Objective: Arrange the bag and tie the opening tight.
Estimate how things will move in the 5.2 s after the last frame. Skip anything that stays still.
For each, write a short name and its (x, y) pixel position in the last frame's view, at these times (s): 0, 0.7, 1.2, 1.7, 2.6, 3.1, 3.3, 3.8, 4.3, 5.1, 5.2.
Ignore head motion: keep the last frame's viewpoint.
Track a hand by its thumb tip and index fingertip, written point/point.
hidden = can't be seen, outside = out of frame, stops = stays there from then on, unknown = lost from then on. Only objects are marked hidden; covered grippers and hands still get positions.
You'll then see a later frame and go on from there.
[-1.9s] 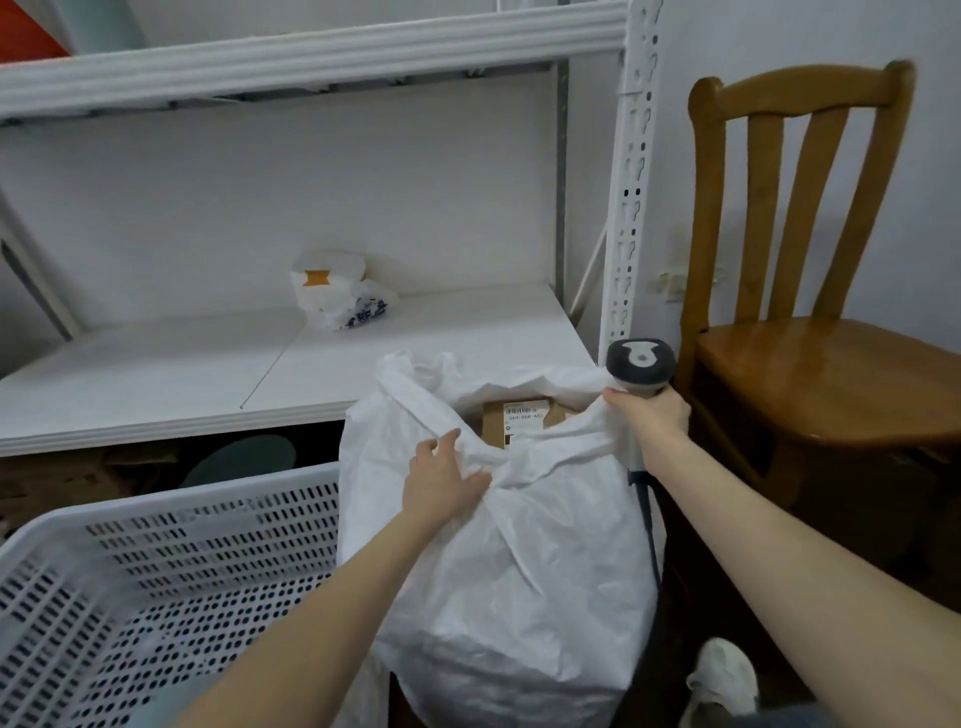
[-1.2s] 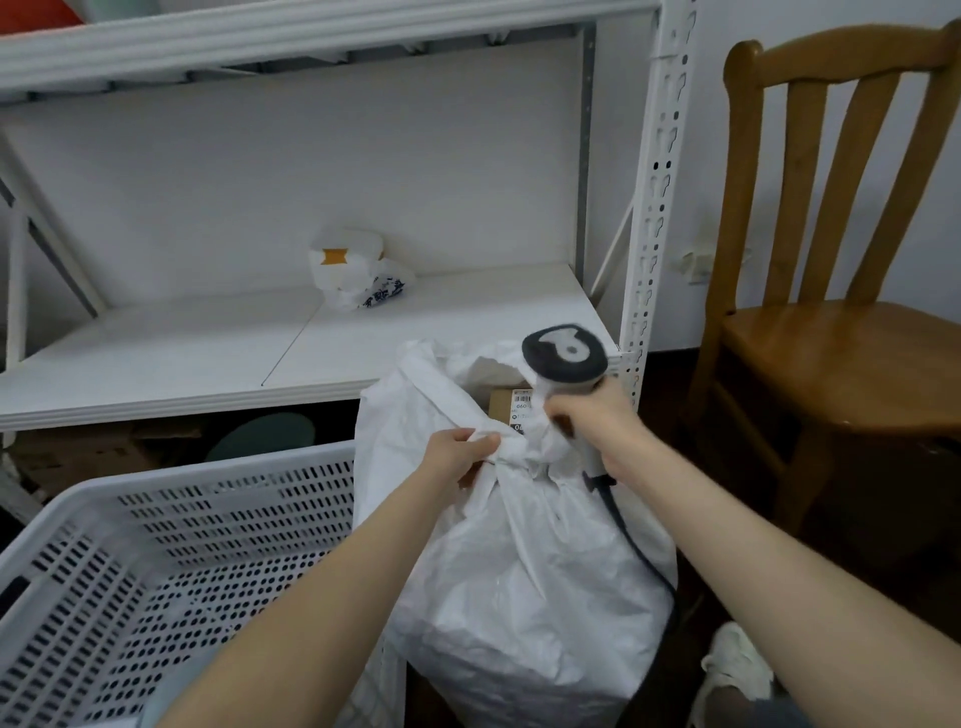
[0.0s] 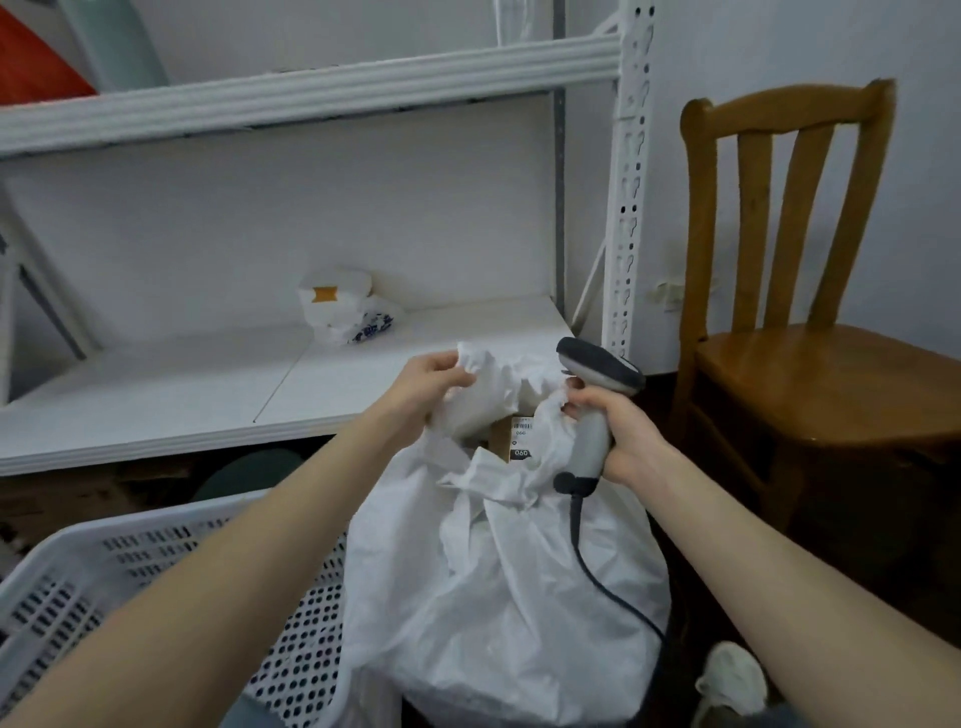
large white woven sack: (506, 548) (517, 589) (517, 578) (521, 578) (511, 525) (520, 588) (524, 576) (520, 536) (520, 540) (525, 586) (526, 582)
gray corded barcode scanner: (595, 405) (570, 434) (577, 412) (574, 433) (630, 404) (587, 447) (604, 436) (627, 401) (656, 383) (598, 415) (597, 414)
left hand: (475, 382)/(480, 373) (482, 467)/(498, 440) (453, 400)/(449, 415) (506, 482)/(539, 477) (479, 290)/(496, 282) (575, 496)/(549, 422) (527, 443)/(522, 426) (522, 293)/(507, 329) (537, 283)/(534, 276) (565, 459)/(550, 410) (562, 430)/(553, 417)
right hand: (561, 400)/(562, 389) (540, 452)/(549, 439) (550, 427)/(562, 412) (547, 445)/(566, 432) (587, 397)/(615, 401) (549, 435)/(550, 433) (568, 421)/(570, 419) (598, 411)/(610, 398) (621, 387)/(647, 376) (560, 417)/(560, 402) (560, 416)/(562, 400)

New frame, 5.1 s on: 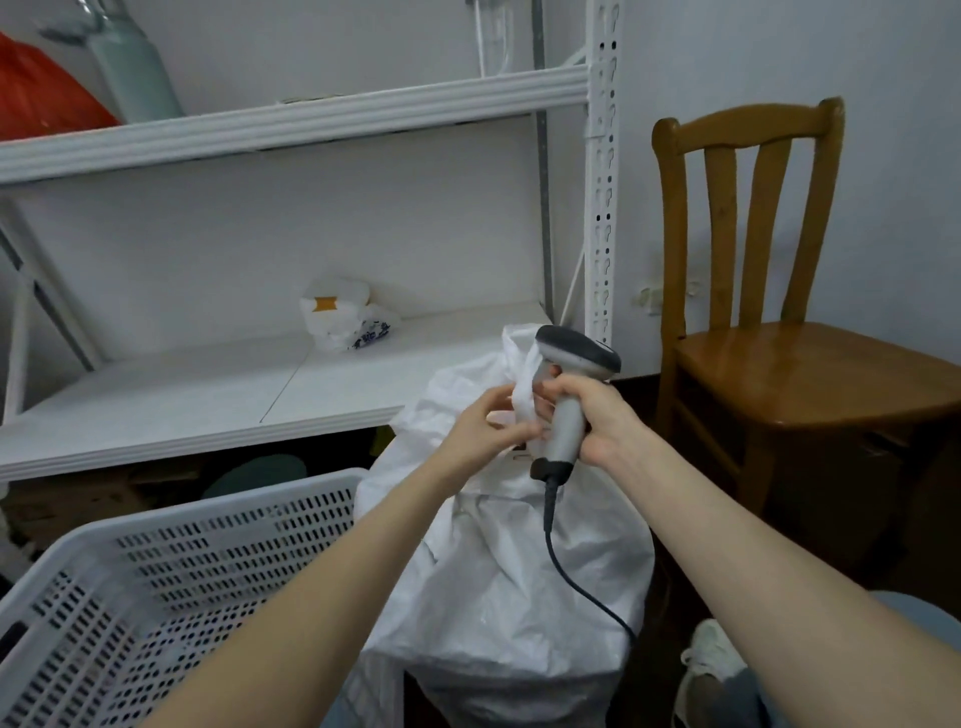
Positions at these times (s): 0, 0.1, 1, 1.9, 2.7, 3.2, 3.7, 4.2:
large white woven sack: (510, 540) (511, 537) (504, 550) (510, 554) (506, 541) (507, 546) (521, 551) (494, 570)
gray corded barcode scanner: (571, 390) (570, 390) (603, 436) (602, 452) (611, 441) (621, 444) (633, 413) (607, 355)
left hand: (543, 430)/(530, 390) (541, 406)/(534, 396) (528, 496)/(515, 450) (534, 499)/(517, 438) (544, 511)/(512, 469) (544, 510)/(511, 467) (528, 492)/(510, 436) (520, 350)/(504, 322)
right hand: (538, 393)/(538, 380) (539, 392)/(539, 378) (573, 436)/(573, 431) (569, 434)/(577, 447) (578, 430)/(582, 436) (589, 431)/(591, 436) (615, 421)/(621, 421) (599, 361)/(602, 361)

